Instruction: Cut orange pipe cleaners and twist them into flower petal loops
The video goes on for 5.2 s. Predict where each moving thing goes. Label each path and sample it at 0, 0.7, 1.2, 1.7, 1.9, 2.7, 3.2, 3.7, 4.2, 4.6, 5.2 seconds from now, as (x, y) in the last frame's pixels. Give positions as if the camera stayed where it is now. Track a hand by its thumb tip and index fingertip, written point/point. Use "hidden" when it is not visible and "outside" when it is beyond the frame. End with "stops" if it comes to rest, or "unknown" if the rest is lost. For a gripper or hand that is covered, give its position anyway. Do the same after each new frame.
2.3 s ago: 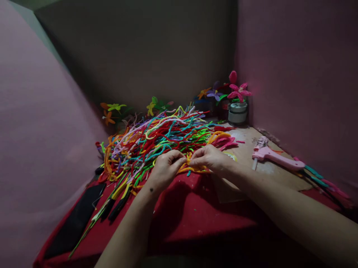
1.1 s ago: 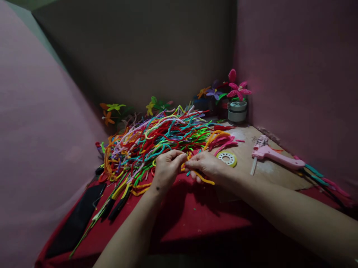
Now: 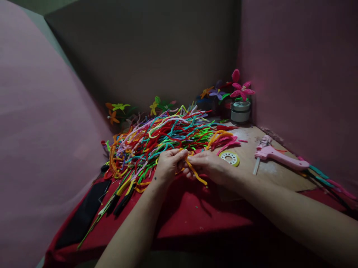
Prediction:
orange pipe cleaner petal: (189, 162) (191, 167) (198, 148) (201, 150) (200, 150) (196, 149) (194, 150) stops
left hand: (189, 151)/(187, 161) (198, 156)/(195, 161) (193, 157)/(195, 151) (201, 166)/(211, 164) (201, 165)/(204, 161) (201, 166)/(205, 167) (190, 158)/(192, 157) (189, 162)/(189, 166) (189, 158)/(192, 159) (192, 162)/(197, 159) (192, 156)/(187, 147)
right hand: (188, 159)/(187, 169) (191, 165)/(197, 170) (197, 149)/(204, 153) (198, 151)/(199, 150) (197, 151)/(200, 152) (196, 153)/(199, 154) (197, 157)/(197, 157) (196, 162)/(196, 163) (195, 157)/(198, 159) (195, 158)/(200, 161) (194, 157)/(197, 160)

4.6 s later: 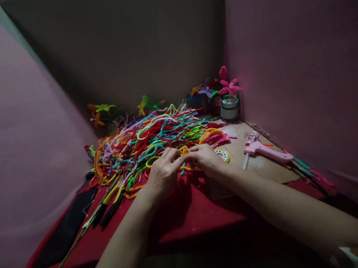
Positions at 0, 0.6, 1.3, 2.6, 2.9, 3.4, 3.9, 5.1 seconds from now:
left hand: (182, 163)/(187, 160) (181, 157)/(177, 148) (181, 162)/(183, 154) (188, 170)/(187, 174) (192, 172)/(190, 171) (186, 157)/(185, 163) (186, 161)/(185, 162) (181, 158)/(178, 158)
right hand: (185, 159)/(190, 162) (184, 157)/(187, 160) (182, 158)/(181, 156) (188, 147)/(190, 149) (187, 149)/(191, 151) (184, 148)/(187, 153) (186, 146)/(190, 154) (181, 158)/(185, 159)

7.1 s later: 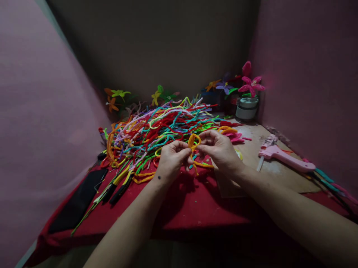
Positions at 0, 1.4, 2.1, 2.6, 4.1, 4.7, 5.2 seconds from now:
left hand: (194, 150)/(190, 149) (197, 150)/(194, 154) (197, 154)/(190, 154) (200, 153)/(196, 155) stops
right hand: (196, 146)/(200, 138) (199, 140)/(197, 142) (200, 142)/(203, 143) (198, 143)/(202, 144) (201, 154)/(201, 155) (199, 153)/(197, 154) (199, 141)/(198, 144)

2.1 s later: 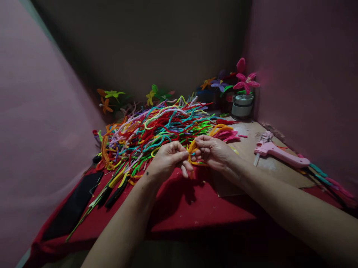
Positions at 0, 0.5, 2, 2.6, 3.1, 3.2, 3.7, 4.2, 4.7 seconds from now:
left hand: (192, 153)/(186, 154) (194, 153)/(191, 155) (191, 152)/(191, 156) (191, 152)/(191, 156) (192, 151)/(190, 155) (193, 152)/(191, 155) (197, 155)/(194, 160) (195, 156)/(193, 159) (188, 148)/(186, 156)
right hand: (196, 142)/(198, 142) (193, 142)/(197, 143) (197, 154)/(196, 154) (195, 153)/(193, 153) (194, 140)/(193, 143) (195, 141)/(196, 145) (191, 145)/(195, 148) (188, 151)/(191, 152) (190, 146)/(192, 147)

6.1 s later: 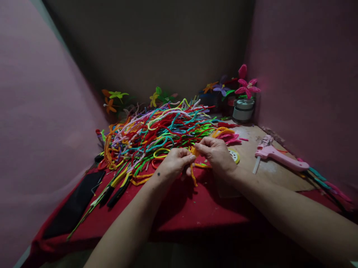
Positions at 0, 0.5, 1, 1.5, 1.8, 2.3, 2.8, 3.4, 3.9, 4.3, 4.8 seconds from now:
left hand: (198, 157)/(193, 164) (193, 152)/(193, 154) (193, 149)/(189, 152) (192, 149)/(189, 151) (190, 149)/(191, 149) (188, 158)/(189, 160) (189, 147)/(185, 152) (191, 150)/(189, 155) (188, 147)/(188, 151) (188, 150)/(188, 155) (190, 152)/(189, 155)
right hand: (195, 144)/(200, 151) (193, 145)/(195, 152) (191, 149)/(192, 152) (190, 154)/(193, 159) (192, 161)/(198, 163) (189, 164)/(191, 167) (188, 154)/(193, 160) (190, 155)/(196, 163) (188, 156)/(196, 162) (187, 159)/(195, 165) (189, 157)/(195, 165)

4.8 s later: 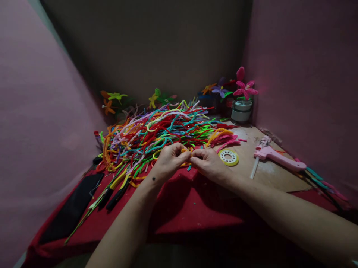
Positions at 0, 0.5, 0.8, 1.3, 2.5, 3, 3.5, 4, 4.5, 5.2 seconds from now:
left hand: (190, 153)/(189, 157) (188, 148)/(188, 153) (188, 149)/(187, 152) (191, 157)/(190, 160) (190, 145)/(189, 152) (192, 143)/(195, 148) (195, 148)/(193, 152) (194, 145)/(193, 149) (195, 148)/(193, 152) (195, 148)/(192, 152)
right hand: (189, 158)/(195, 166) (189, 159)/(197, 164) (189, 159)/(195, 164) (188, 164)/(194, 166) (188, 156)/(194, 162) (192, 152)/(197, 156) (192, 154)/(198, 158) (193, 155)/(193, 156) (194, 151)/(192, 153) (195, 153)/(195, 155)

